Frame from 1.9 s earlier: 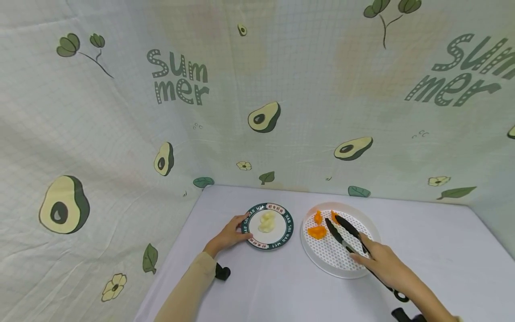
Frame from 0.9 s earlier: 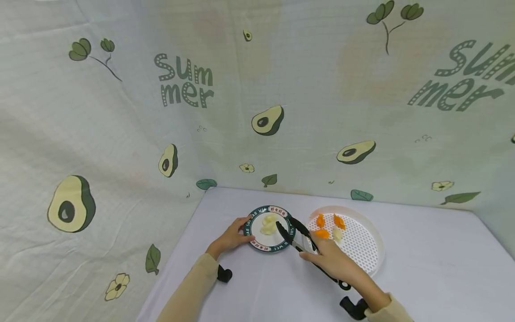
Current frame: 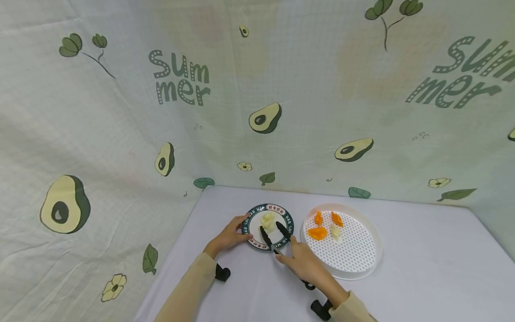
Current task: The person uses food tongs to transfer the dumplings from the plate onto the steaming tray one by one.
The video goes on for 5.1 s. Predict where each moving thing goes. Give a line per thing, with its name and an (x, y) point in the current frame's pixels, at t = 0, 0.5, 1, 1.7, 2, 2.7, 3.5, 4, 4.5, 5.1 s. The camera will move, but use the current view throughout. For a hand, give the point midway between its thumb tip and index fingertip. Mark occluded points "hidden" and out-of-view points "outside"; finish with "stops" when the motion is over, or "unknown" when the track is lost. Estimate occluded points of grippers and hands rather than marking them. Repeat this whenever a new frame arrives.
black and steel food tongs: (286, 250) (282, 248) (283, 248) (287, 251) (289, 251) (298, 249) (341, 254) (361, 256) (369, 256) (368, 253)
pale yellow dumpling: (269, 227) (269, 227) (271, 227) (276, 229) (277, 229) (283, 226) (323, 227) (344, 229) (353, 233) (354, 232)
right hand: (287, 249) (283, 247) (285, 247) (288, 249) (290, 250) (299, 249) (341, 251) (363, 256) (371, 255) (372, 251)

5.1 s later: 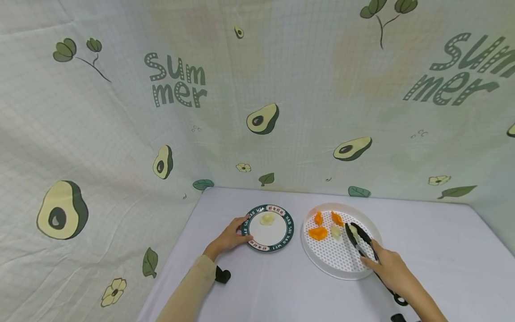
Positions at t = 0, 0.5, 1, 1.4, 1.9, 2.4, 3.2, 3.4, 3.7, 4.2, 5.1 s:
black and steel food tongs: (369, 253) (372, 251) (374, 248) (364, 243) (333, 237) (304, 236) (286, 237) (286, 237) (285, 237) (286, 239) (296, 244)
right hand: (372, 251) (375, 249) (377, 245) (364, 240) (334, 232) (301, 235) (285, 236) (285, 236) (285, 236) (284, 236) (293, 241)

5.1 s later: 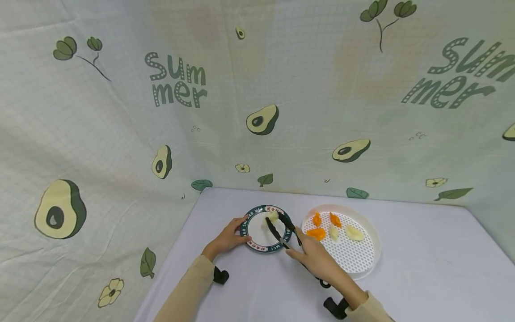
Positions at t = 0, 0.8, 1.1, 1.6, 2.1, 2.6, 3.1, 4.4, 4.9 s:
black and steel food tongs: (295, 244) (335, 258) (355, 266) (360, 271) (360, 273) (363, 274) (361, 267) (304, 252) (283, 253)
pale yellow dumpling: (272, 216) (309, 225) (323, 232) (328, 239) (328, 244) (327, 247) stops
right hand: (292, 241) (334, 254) (353, 264) (361, 270) (361, 271) (362, 272) (361, 264) (306, 247) (284, 248)

